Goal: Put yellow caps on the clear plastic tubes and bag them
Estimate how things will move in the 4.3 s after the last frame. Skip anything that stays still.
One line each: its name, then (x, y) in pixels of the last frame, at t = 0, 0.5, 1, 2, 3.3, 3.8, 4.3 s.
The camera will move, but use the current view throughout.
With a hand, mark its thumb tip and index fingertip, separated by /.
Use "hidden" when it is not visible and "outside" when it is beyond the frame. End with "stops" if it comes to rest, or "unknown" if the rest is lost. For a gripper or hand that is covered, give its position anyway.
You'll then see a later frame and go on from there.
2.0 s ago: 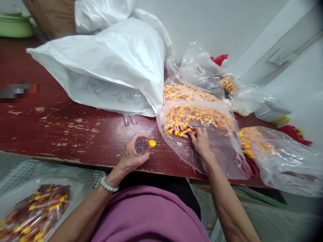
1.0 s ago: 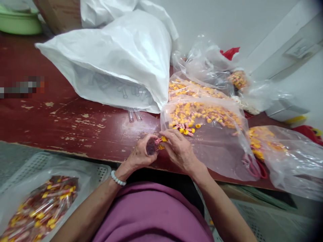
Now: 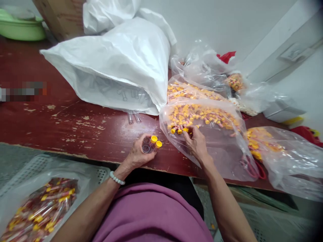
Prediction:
yellow cap with pink insert: (189, 130) (149, 140) (148, 141) (148, 140) (148, 140) hidden hidden
yellow cap with pink insert: hidden hidden hidden hidden (162, 146) (152, 148) hidden
right hand: (184, 132)/(185, 127) (153, 142)/(150, 136) (172, 137)/(168, 128) (164, 151)/(155, 136) (158, 146)/(153, 142) (153, 151)/(142, 144) (149, 161)/(150, 134)

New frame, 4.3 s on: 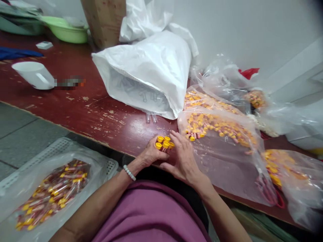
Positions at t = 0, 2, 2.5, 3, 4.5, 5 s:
bunch of clear plastic tubes: hidden hidden hidden hidden (137, 119) (119, 127)
clear plastic tube: (154, 118) (152, 118) (157, 120) (159, 113) (154, 124) (152, 125)
right hand: (164, 160)/(170, 135) (157, 123)/(151, 116) (161, 121)/(155, 117) (158, 117)/(158, 113) (157, 129)/(154, 123) (157, 129)/(153, 124)

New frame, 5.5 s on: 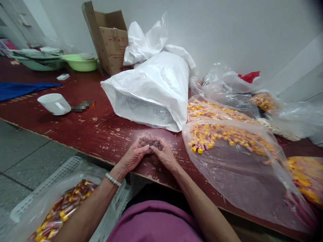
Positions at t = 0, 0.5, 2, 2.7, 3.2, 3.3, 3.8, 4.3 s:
bunch of clear plastic tubes: (150, 143) (159, 145) (174, 162) (171, 157) (171, 158) (173, 159) (179, 161) (178, 163)
yellow cap with pink insert: hidden hidden (194, 154) (174, 152) (174, 153) (176, 153) (180, 155) (179, 156)
yellow cap with pink insert: hidden hidden hidden hidden hidden (211, 143) (192, 156) (185, 161)
left hand: (150, 147)/(149, 139) (165, 153)/(163, 142) (181, 170)/(183, 160) (177, 168)/(179, 159) (177, 168)/(178, 159) (179, 169)/(180, 160) (187, 174)/(185, 163) (186, 173)/(183, 164)
right hand: (152, 146)/(152, 140) (157, 155)/(160, 135) (193, 158)/(190, 149) (211, 153)/(203, 147) (204, 143)/(203, 137) (207, 142)/(206, 138) (194, 161)/(193, 156) (204, 159)/(200, 149)

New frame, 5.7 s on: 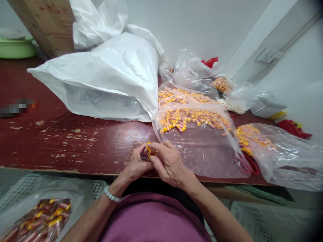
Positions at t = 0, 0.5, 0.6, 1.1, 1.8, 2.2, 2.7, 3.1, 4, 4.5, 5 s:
bunch of clear plastic tubes: (146, 153) (146, 149) (147, 149) (151, 148) (154, 140) (157, 138) (152, 143) (135, 145) (124, 162) (126, 162) (125, 166)
yellow cap with pink insert: hidden hidden hidden (178, 131) (155, 138) (156, 135) hidden hidden hidden hidden hidden
left hand: (157, 161)/(154, 152) (153, 159)/(150, 151) (154, 159)/(151, 151) (156, 159)/(155, 150) (160, 147)/(162, 147) (162, 144)/(163, 138) (155, 148)/(156, 142) (144, 158)/(144, 151) (134, 173)/(135, 162) (134, 175)/(135, 167) (132, 176)/(135, 167)
right hand: (155, 156)/(148, 148) (178, 129)/(184, 125) (177, 129)/(181, 125) (176, 132)/(176, 126) (152, 144)/(150, 136) (155, 140)/(154, 128) (151, 149)/(150, 131) (135, 165)/(144, 132) (124, 178)/(117, 159) (122, 182)/(121, 150) (123, 183)/(117, 161)

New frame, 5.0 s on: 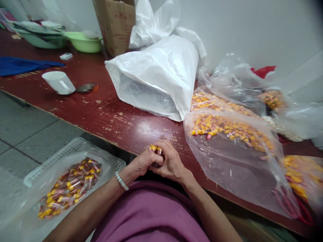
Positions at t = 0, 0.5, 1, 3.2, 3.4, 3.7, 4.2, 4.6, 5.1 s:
bunch of clear plastic tubes: (157, 152) (152, 154) (141, 162) hidden hidden hidden hidden hidden hidden
bunch of clear plastic tubes: hidden hidden hidden hidden hidden (169, 106) (167, 119) (163, 125) (160, 125)
left hand: (161, 163)/(165, 157) (156, 164)/(159, 159) (147, 169)/(149, 161) unknown
right hand: (153, 166)/(153, 146) (152, 169)/(153, 144) (143, 170)/(139, 153) (157, 140)/(154, 134) (157, 139)/(155, 134) (158, 136)/(155, 133) (168, 133)/(164, 130) (164, 138)/(164, 132) (173, 136)/(168, 127)

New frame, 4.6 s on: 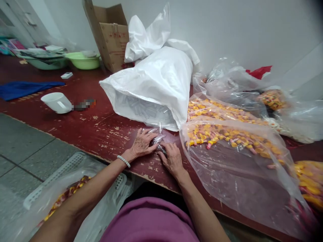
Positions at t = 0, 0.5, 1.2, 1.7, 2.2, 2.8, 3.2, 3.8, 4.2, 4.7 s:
bunch of clear plastic tubes: (158, 138) (155, 139) (154, 140) (154, 140) (151, 139) (151, 139) (150, 138) (144, 143) (156, 144) (165, 147)
left hand: (157, 144)/(159, 137) (151, 145)/(156, 140) (152, 144)/(158, 140) (151, 145)/(157, 140) (166, 171)/(169, 171) (142, 135)/(140, 131) (140, 139)/(139, 136) (143, 147)/(142, 147) (157, 150)/(160, 143) (168, 157)/(170, 137)
right hand: (160, 152)/(160, 145) (170, 149)/(165, 139) (174, 152)/(176, 139) (191, 169)/(185, 166) (168, 171)/(168, 163) (170, 149)/(167, 146) (161, 145)/(158, 139) (155, 150)/(151, 138) (155, 149)/(157, 136) (159, 157)/(170, 136)

